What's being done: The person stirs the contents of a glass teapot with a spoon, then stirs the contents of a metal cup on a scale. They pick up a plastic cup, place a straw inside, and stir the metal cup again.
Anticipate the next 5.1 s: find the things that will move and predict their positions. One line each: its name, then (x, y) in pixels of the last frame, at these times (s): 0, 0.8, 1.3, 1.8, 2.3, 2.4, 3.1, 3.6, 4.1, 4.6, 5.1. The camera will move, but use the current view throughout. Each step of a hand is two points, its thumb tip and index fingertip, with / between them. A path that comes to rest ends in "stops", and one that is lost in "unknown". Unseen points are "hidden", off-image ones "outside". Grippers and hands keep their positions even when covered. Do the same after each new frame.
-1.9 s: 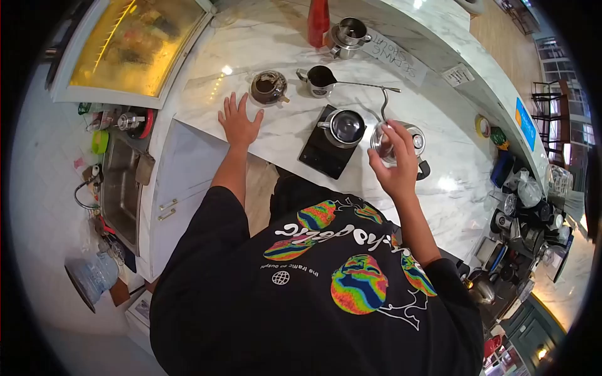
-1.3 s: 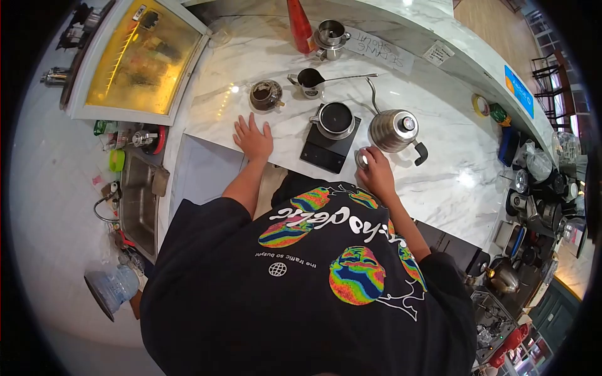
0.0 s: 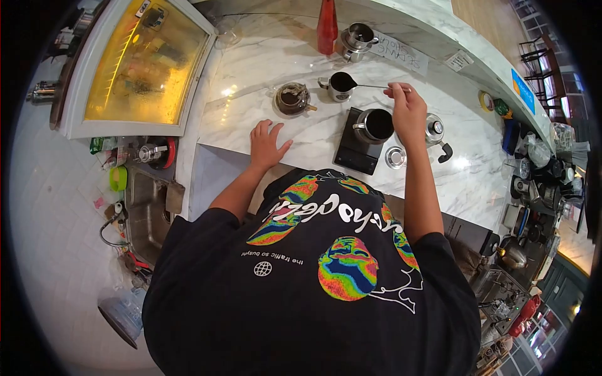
long twisted bar spoon: (378, 86) (423, 169) (415, 156) (416, 155) (418, 156) stops
right hand: (395, 84)/(390, 83) (450, 218)/(445, 202) (436, 191)/(429, 178) (438, 189)/(432, 178) (440, 189)/(433, 177) (438, 189)/(431, 177) (440, 190)/(433, 178) (440, 189)/(432, 179) (440, 190)/(432, 179) (441, 190)/(432, 179) (437, 187)/(427, 177)

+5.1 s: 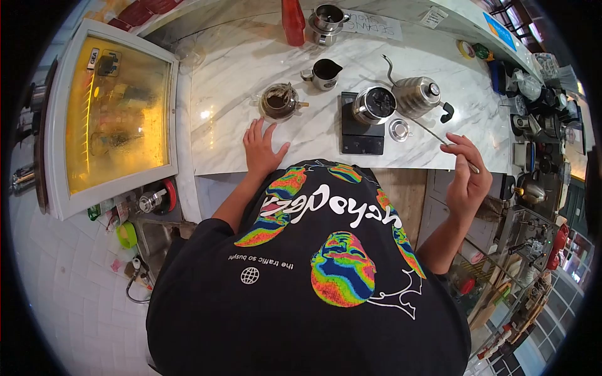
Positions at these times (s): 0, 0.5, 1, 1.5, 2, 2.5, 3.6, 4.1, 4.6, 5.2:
long twisted bar spoon: (430, 131) (429, 132) (425, 131) (428, 128) (429, 132) (427, 132) (429, 136) (434, 134) (453, 117) (368, 62)
right hand: (461, 154)/(449, 146) (457, 157)/(447, 147) (452, 155)/(443, 146) (457, 155)/(447, 145) (457, 158)/(447, 148) (453, 155)/(443, 146) (456, 159)/(447, 151) (464, 162)/(454, 152) (507, 165)/(498, 148) (400, 49)/(389, 56)

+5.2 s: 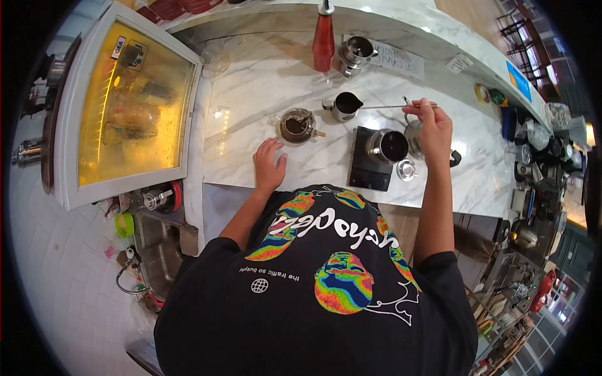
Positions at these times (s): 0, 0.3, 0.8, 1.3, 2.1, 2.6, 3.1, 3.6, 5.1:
glass teapot: (297, 126) (297, 126) (301, 127) (299, 133) (284, 132) (282, 133) (271, 131) (283, 137) (255, 141)
short metal spoon: (305, 121) (305, 121) (308, 123) (306, 131) (298, 131) (299, 132) (295, 133) (289, 149) (265, 185)
left hand: (285, 156)/(281, 144) (278, 128)/(272, 126) (293, 133)/(285, 129) (289, 138)/(284, 134) (273, 130)/(273, 123) (265, 120)/(284, 113) (256, 120)/(274, 107) (247, 126)/(274, 111) (201, 154)/(250, 106)
right hand: (423, 99)/(411, 104) (407, 94)/(399, 97) (436, 107)/(443, 102) (436, 139)/(463, 125) (304, 148)/(308, 128) (308, 151)/(315, 121) (299, 156)/(304, 122) (308, 153)/(295, 141) (286, 193)/(265, 184)

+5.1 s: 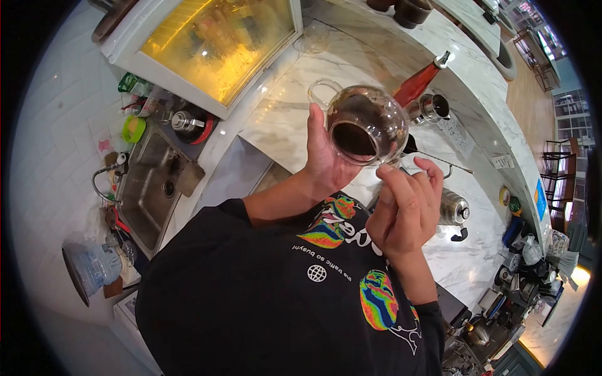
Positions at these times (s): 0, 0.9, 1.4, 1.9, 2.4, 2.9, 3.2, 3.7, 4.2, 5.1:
glass teapot: (367, 124) (365, 121) (368, 124) (366, 122) (370, 119) (372, 126) (381, 146) (370, 167) (376, 186) (437, 201)
short metal spoon: (383, 162) (383, 157) (380, 158) (384, 159) (384, 150) (399, 150) (419, 173) (464, 213) (458, 215) (459, 251)
left hand: (295, 103)/(370, 96) (295, 102)/(360, 87) (297, 109)/(364, 95) (299, 104)/(364, 93) (307, 98)/(370, 96) (332, 102)/(373, 100) (349, 120)/(383, 122) (341, 147)/(371, 146) (351, 172)/(376, 166) (421, 199)/(431, 164)
right hand: (378, 180)/(383, 161) (393, 178)/(395, 165) (395, 176)/(394, 164) (400, 170)/(395, 158) (409, 160)/(401, 148) (429, 163)/(418, 150) (448, 189)/(437, 175) (480, 228)/(474, 217) (459, 228)/(461, 220) (459, 262)/(468, 261)

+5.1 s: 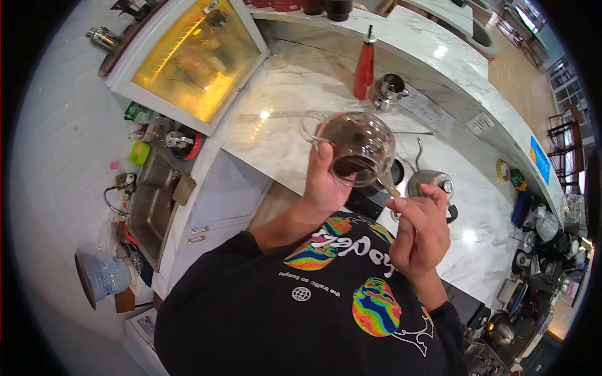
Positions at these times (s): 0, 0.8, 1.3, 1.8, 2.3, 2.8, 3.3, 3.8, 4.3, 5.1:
glass teapot: (356, 148) (355, 144) (358, 143) (357, 141) (361, 138) (376, 133) (376, 142) (357, 140) (349, 142) (362, 141)
short metal spoon: (386, 191) (376, 183) (370, 185) (370, 182) (366, 178) (384, 168) (397, 171) (424, 181) (411, 180) (382, 180)
left hand: (320, 142)/(345, 117) (307, 143)/(340, 106) (310, 137)/(347, 105) (306, 134)/(348, 103) (311, 130)/(350, 99) (350, 121)/(368, 101) (359, 128)/(370, 121) (342, 125)/(353, 123) (327, 126)/(346, 124) (324, 137)/(359, 113)
right hand: (397, 210)/(398, 199) (389, 207)/(385, 190) (379, 208)/(378, 188) (380, 205)/(381, 184) (374, 204)/(371, 184) (399, 189)/(395, 176) (416, 184)/(409, 171) (443, 198)/(437, 186) (418, 196)/(417, 184) (394, 207)/(397, 189)

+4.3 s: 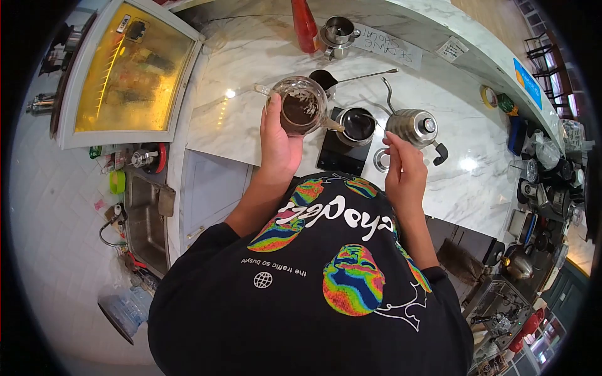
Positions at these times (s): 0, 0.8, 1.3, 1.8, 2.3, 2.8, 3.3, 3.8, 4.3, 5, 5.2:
glass teapot: (298, 105) (297, 107) (290, 110) (282, 112) (281, 113) (289, 114) (300, 120) (299, 110) (287, 115) (294, 112) (282, 113)
short metal spoon: (381, 130) (330, 150) (319, 159) (315, 165) (320, 164) (316, 163) (332, 157) (349, 140) (394, 129) (346, 152) (312, 154)
left hand: (267, 97)/(290, 87) (247, 119)/(287, 75) (234, 132)/(261, 73) (206, 139)/(253, 80) (224, 142)/(244, 79) (228, 141)/(248, 79) (252, 132)/(273, 85) (261, 106)/(286, 92) (252, 111)/(273, 98) (246, 112)/(287, 86) (225, 124)/(269, 84)
right hand: (394, 147)/(389, 132) (357, 177)/(348, 159) (353, 197)/(343, 178) (347, 192)/(331, 176) (350, 189)/(334, 173) (350, 190)/(336, 177) (363, 171)/(347, 160) (388, 150)/(373, 138) (414, 146)/(406, 134) (393, 186)/(384, 172) (344, 180)/(332, 163)

